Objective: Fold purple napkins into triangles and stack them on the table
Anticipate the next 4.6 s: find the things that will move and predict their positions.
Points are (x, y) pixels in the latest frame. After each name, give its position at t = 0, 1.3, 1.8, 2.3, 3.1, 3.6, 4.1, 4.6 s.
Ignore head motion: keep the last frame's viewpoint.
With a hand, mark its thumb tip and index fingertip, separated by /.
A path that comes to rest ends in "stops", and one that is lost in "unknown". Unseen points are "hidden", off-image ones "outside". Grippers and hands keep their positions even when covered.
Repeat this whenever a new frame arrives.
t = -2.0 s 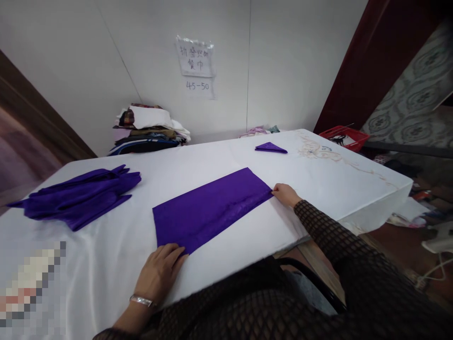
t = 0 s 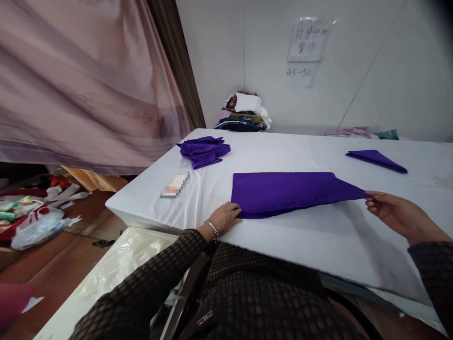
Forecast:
purple cloth napkin: (290, 192) (304, 184) (293, 175) (284, 155) (280, 190) stops
left hand: (241, 219)/(243, 212) (224, 147)/(221, 141) (229, 134)/(232, 129) (227, 159)/(228, 155) (232, 187)/(233, 187) (253, 180)/(253, 172) (256, 179)/(253, 172) (276, 180)/(270, 171)

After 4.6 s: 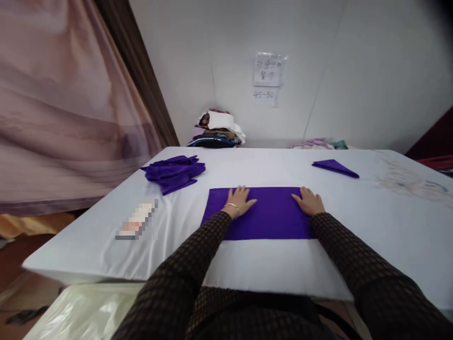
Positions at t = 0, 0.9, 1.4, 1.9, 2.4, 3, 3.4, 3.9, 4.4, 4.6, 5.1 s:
left hand: (255, 199)/(248, 189) (219, 197)/(213, 190) (217, 196)/(211, 189) (217, 195)/(212, 187) (242, 229)/(242, 217) (229, 228)/(239, 225) (240, 238)/(244, 238) (233, 206)/(229, 195) stops
right hand: (294, 194)/(299, 189) (281, 190)/(288, 185) (239, 196)/(242, 188) unknown

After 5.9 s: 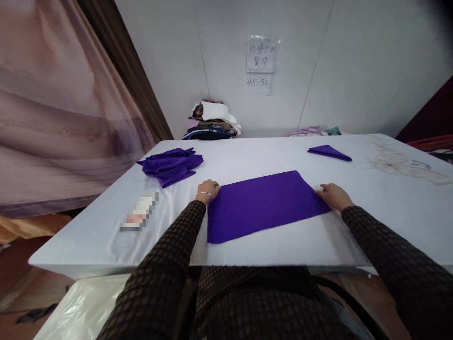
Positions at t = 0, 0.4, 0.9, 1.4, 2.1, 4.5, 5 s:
purple cloth napkin: (263, 203) (262, 202) (245, 193) (243, 194) (241, 195) (264, 190) (264, 193)
left hand: (220, 187)/(218, 186) (218, 189)/(216, 190) (208, 193)/(206, 195) (206, 208)/(207, 209) (224, 240)/(225, 241) (230, 178)/(238, 191) (241, 182)/(238, 183)
right hand: (315, 190)/(318, 189) (310, 190)/(313, 193) (272, 164)/(274, 157) (234, 239)/(228, 238) (231, 230)/(227, 234) (293, 173)/(290, 175) (284, 174)/(284, 174)

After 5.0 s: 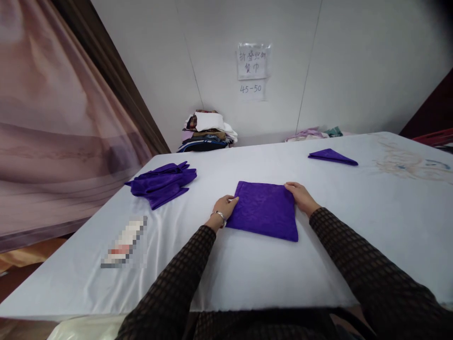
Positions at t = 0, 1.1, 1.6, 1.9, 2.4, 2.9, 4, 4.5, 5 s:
left hand: (238, 198)/(235, 199) (236, 192)/(235, 195) (233, 194)/(233, 193) (234, 194)/(234, 193) (252, 215)/(249, 205) stops
right hand: (284, 187)/(285, 185) (280, 185)/(278, 176) (275, 184)/(274, 177) (260, 202)/(258, 191) (259, 201)/(259, 190) (234, 198)/(233, 188) (276, 213)/(277, 199) (281, 241)/(279, 218) (262, 256)/(260, 229)

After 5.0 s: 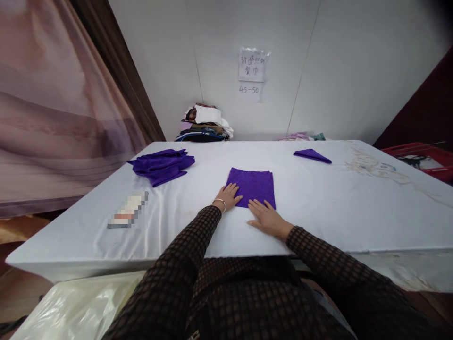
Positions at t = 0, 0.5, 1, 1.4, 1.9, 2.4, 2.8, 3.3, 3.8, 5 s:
left hand: (242, 196)/(239, 188) (252, 200)/(250, 189) (235, 200)/(229, 188) (236, 203)/(232, 191) (236, 203)/(232, 192) unknown
right hand: (248, 223)/(247, 206) (263, 225)/(262, 209) (264, 226)/(261, 211) (246, 206)/(243, 191) (227, 183)/(229, 176) (227, 179)/(228, 172) (225, 180)/(224, 172) (226, 174)/(225, 167) (225, 178)/(223, 171) (234, 170)/(232, 169)

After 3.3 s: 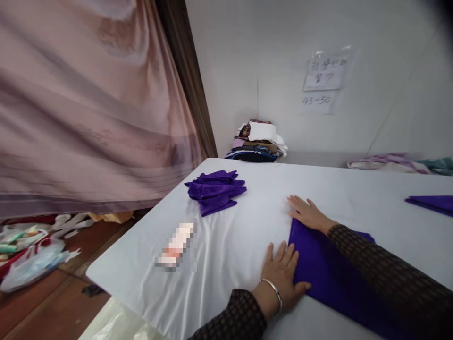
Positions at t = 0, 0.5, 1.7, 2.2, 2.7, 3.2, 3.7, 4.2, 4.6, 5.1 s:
purple cloth napkin: (336, 269) (336, 269) (333, 264) (345, 250) (318, 247) (306, 273) (301, 270) (302, 270) (303, 267) (296, 260)
left hand: (308, 282)/(300, 252) (310, 283)/(299, 251) (305, 277)/(299, 251) (289, 224)/(289, 225) (275, 257)/(283, 257) (278, 293)/(279, 278) (285, 250)/(277, 230) (287, 244)/(281, 227) (305, 310)/(308, 308) (294, 331)/(302, 315)
right hand: (288, 214)/(284, 201) (284, 219)/(281, 205) (303, 214)/(299, 212) (341, 200)/(334, 195) (384, 298)/(373, 301) (362, 338)/outside outside outside/(345, 339) outside/(340, 337) (304, 339)/(299, 331)

